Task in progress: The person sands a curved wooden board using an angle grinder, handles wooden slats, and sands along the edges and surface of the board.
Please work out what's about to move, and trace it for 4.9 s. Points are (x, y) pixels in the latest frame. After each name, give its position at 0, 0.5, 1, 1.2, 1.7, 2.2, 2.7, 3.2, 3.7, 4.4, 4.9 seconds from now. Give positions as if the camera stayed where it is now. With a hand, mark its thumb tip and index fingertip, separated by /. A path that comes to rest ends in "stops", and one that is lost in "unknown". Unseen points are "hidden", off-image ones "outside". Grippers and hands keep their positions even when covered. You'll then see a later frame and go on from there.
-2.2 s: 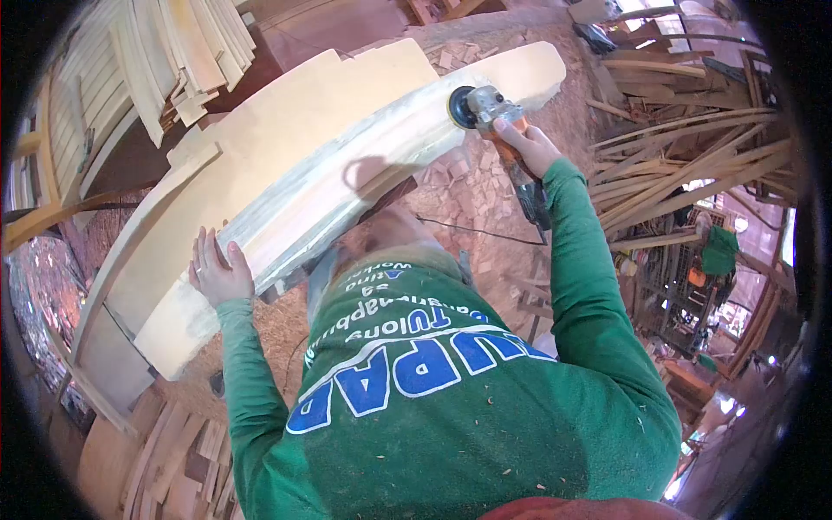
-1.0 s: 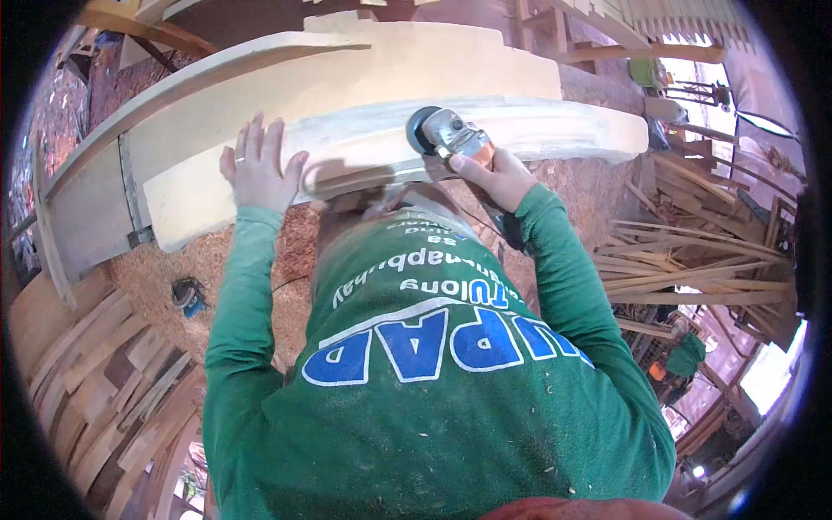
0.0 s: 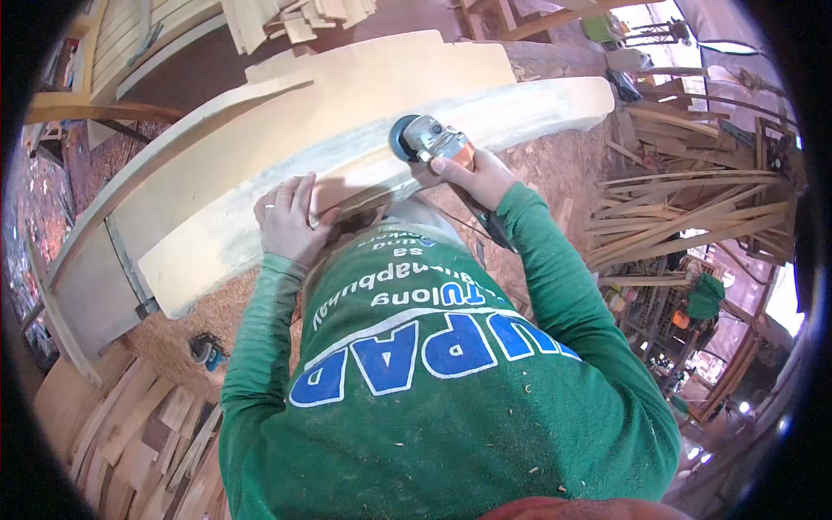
orange and grey angle grinder: (454, 153) (583, 148) (606, 176) (600, 182) (597, 175) (595, 177) (593, 144) (592, 164) (599, 183) (610, 184) (501, 180)
pale wooden slat: (422, 151) (445, 137) (459, 145) (459, 113) outside hidden hidden hidden hidden hidden hidden
orange-tinted wooden slat: hidden hidden hidden hidden outside outside outside outside outside (478, 146) (445, 160)
left hand: (333, 214)/(313, 176) (339, 193)/(322, 178) (325, 191)/(331, 176) (334, 188)/(328, 178) outside outside (327, 3)/outside (335, 14)/(312, 18) outside (274, 234)/(282, 219) (312, 222)/(292, 189)
right hand: (435, 166)/(441, 157) (590, 133)/(576, 133) (624, 166)/(605, 164) (614, 172)/(599, 169) (606, 167)/(594, 165) (594, 170)/(591, 168) (582, 141)/(583, 136) (579, 163)/(580, 154) (589, 179)/(589, 170) (598, 183)/(596, 173) (493, 186)/(481, 183)

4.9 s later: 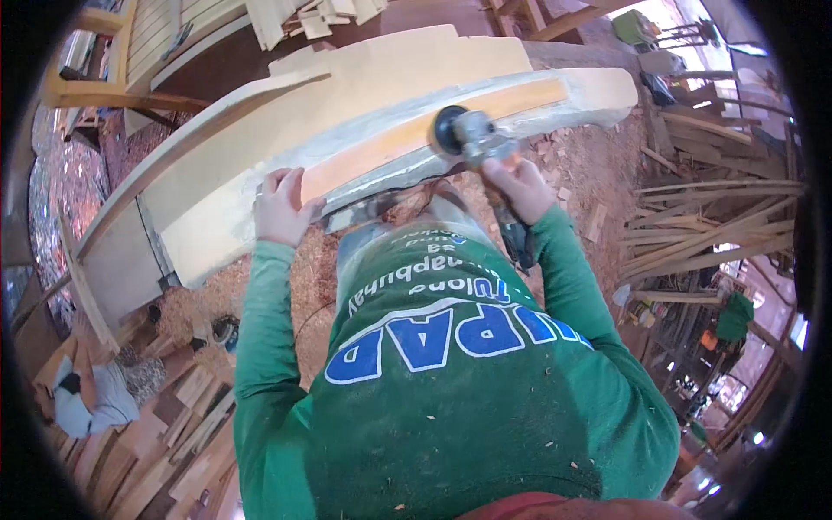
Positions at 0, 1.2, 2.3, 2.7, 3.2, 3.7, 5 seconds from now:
orange and grey angle grinder: (498, 161) (534, 121) (295, 200) (376, 172) (393, 166) (447, 147) (553, 135)
orange-tinted wooden slat: (422, 133) (419, 119) (272, 202) (314, 164) (357, 141) (401, 123) (443, 112)
left hand: (316, 202)/(299, 170) (314, 200)/(307, 174) (237, 238)/(234, 230) (287, 202)/(278, 185) (287, 196)/(280, 184) (334, 167)/(326, 160) (353, 130)/(346, 125)
right hand: (486, 166)/(480, 166) (521, 115)/(518, 122) (273, 227)/(308, 217) (350, 185)/(369, 174) (370, 186)/(386, 178) (425, 153)/(435, 152) (550, 119)/(543, 134)

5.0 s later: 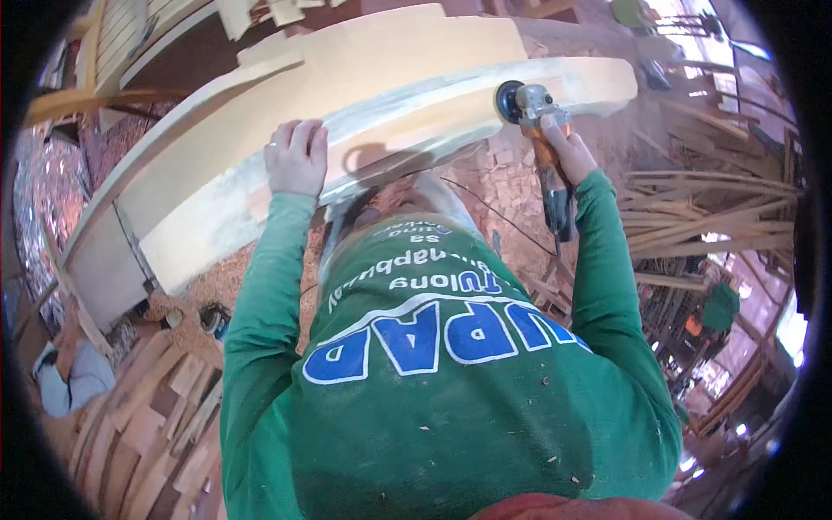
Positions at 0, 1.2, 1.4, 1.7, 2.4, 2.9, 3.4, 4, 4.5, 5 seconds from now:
orange and grey angle grinder: (546, 134) (312, 211) (388, 184) (488, 144) (543, 134) (353, 181) (270, 203) (493, 131) (585, 116) (576, 116)
orange-tinted wooden slat: (422, 126) (360, 145) (390, 133) (409, 129) (437, 117) (390, 129) (344, 151) (406, 135) (446, 102) (451, 99)
left hand: (325, 131)/(318, 125) (233, 211)/(227, 206) (284, 191)/(273, 181) (338, 166)/(322, 151) (358, 136)/(352, 134) (227, 208)/(225, 204) (202, 240)/(198, 236) (338, 153)/(328, 136) (365, 124)/(346, 104) (365, 122)/(347, 105)
right hand: (545, 119)/(535, 130) (290, 237)/(314, 205) (363, 199)/(380, 181) (473, 147)/(477, 153) (536, 120)/(524, 137) (329, 204)/(345, 177) (250, 238)/(280, 214) (467, 131)/(466, 139) (580, 101)/(560, 117) (571, 106)/(555, 127)

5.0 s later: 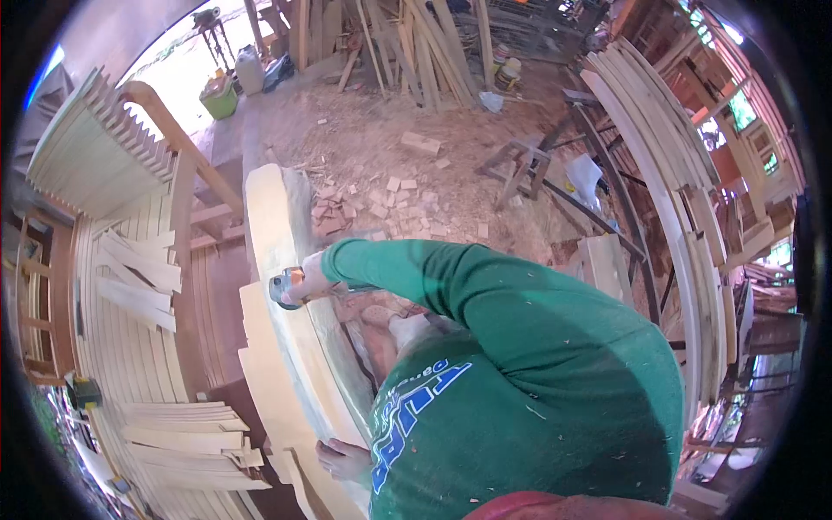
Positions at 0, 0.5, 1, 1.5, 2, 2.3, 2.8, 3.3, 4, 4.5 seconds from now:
orange and grey angle grinder: (298, 283) (324, 360) (353, 429) (370, 489) (373, 463) (373, 484) (388, 502) (356, 451) (309, 290) (320, 284)
orange-tinted wooden slat: (312, 357) (311, 368) (320, 385) (341, 417) (341, 417) (341, 417) (341, 417) (350, 414) (335, 370) (334, 371)
left hand: (328, 442)/(318, 444) (324, 452)/(314, 451) (336, 478)/(322, 475) outside outside outside outside (370, 493)/(364, 496) (335, 457)/(323, 467) (335, 461)/(324, 468)
right hand: (288, 303)/(314, 294) (321, 383)/(337, 366) (357, 451)/(371, 431) (384, 509)/(383, 489) (385, 485)/(384, 469) (385, 503)/(377, 480) (403, 518)/(394, 496) (365, 474)/(357, 449) (294, 308)/(319, 290) (305, 298)/(325, 291)

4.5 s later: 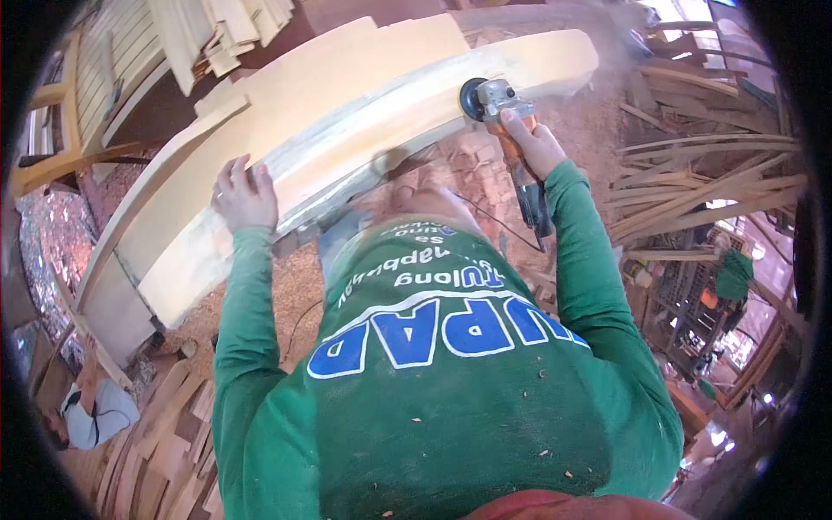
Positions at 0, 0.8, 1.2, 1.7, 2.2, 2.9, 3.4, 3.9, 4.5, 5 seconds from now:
orange and grey angle grinder: (515, 130) (276, 233) (242, 262) (436, 169) (546, 119) (469, 123) (325, 204) (227, 254) (301, 202) (504, 117)
orange-tinted wooden slat: (377, 140) (269, 209) (282, 199) (351, 158) (402, 123) (405, 114) (339, 137) (248, 220) (293, 188) (367, 143)
left hand: (261, 170)/(246, 158) (166, 261)/(149, 255) (189, 263)/(172, 255) (297, 195)/(279, 175) (327, 148)/(313, 139) (304, 148)/(305, 140) (205, 193)/(202, 179) (151, 263)/(142, 259) (220, 231)/(218, 224) (356, 191)/(347, 159)
right hand: (504, 114)/(498, 132) (251, 256)/(280, 231) (222, 292)/(250, 261) (412, 168)/(424, 176) (540, 97)/(528, 116) (440, 126)/(437, 109) (291, 222)/(321, 220) (208, 283)/(230, 254) (274, 225)/(300, 195) (488, 107)/(490, 123)

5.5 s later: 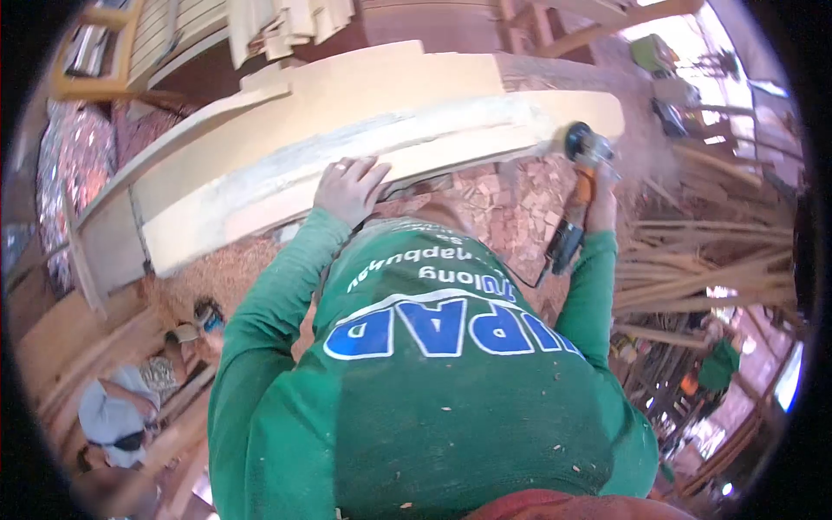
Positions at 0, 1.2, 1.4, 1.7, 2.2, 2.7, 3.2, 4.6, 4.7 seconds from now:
orange and grey angle grinder: (586, 177) (288, 179) (246, 193) (221, 208) (388, 154) (538, 138) (442, 143) (302, 168) (339, 156)
orange-tinted wooden slat: (400, 162) (327, 158) (327, 158) (327, 158) (359, 146) (376, 143) (352, 146) (304, 164) (320, 153)
left hand: (383, 187)/(387, 166) (189, 228)/(177, 217) (180, 234)/(170, 223) (182, 222)/(174, 211) (252, 162)/(245, 150) (253, 159)/(250, 158) (250, 164)/(244, 152) (227, 196)/(220, 184) (241, 175)/(232, 161)
right hand: (601, 168)/(584, 169) (265, 202)/(305, 193) (223, 217)/(263, 201) (202, 232)/(233, 218) (359, 165)/(387, 165) (524, 125)/(529, 142) (417, 139)/(439, 149) (272, 184)/(305, 175) (304, 166)/(335, 160)

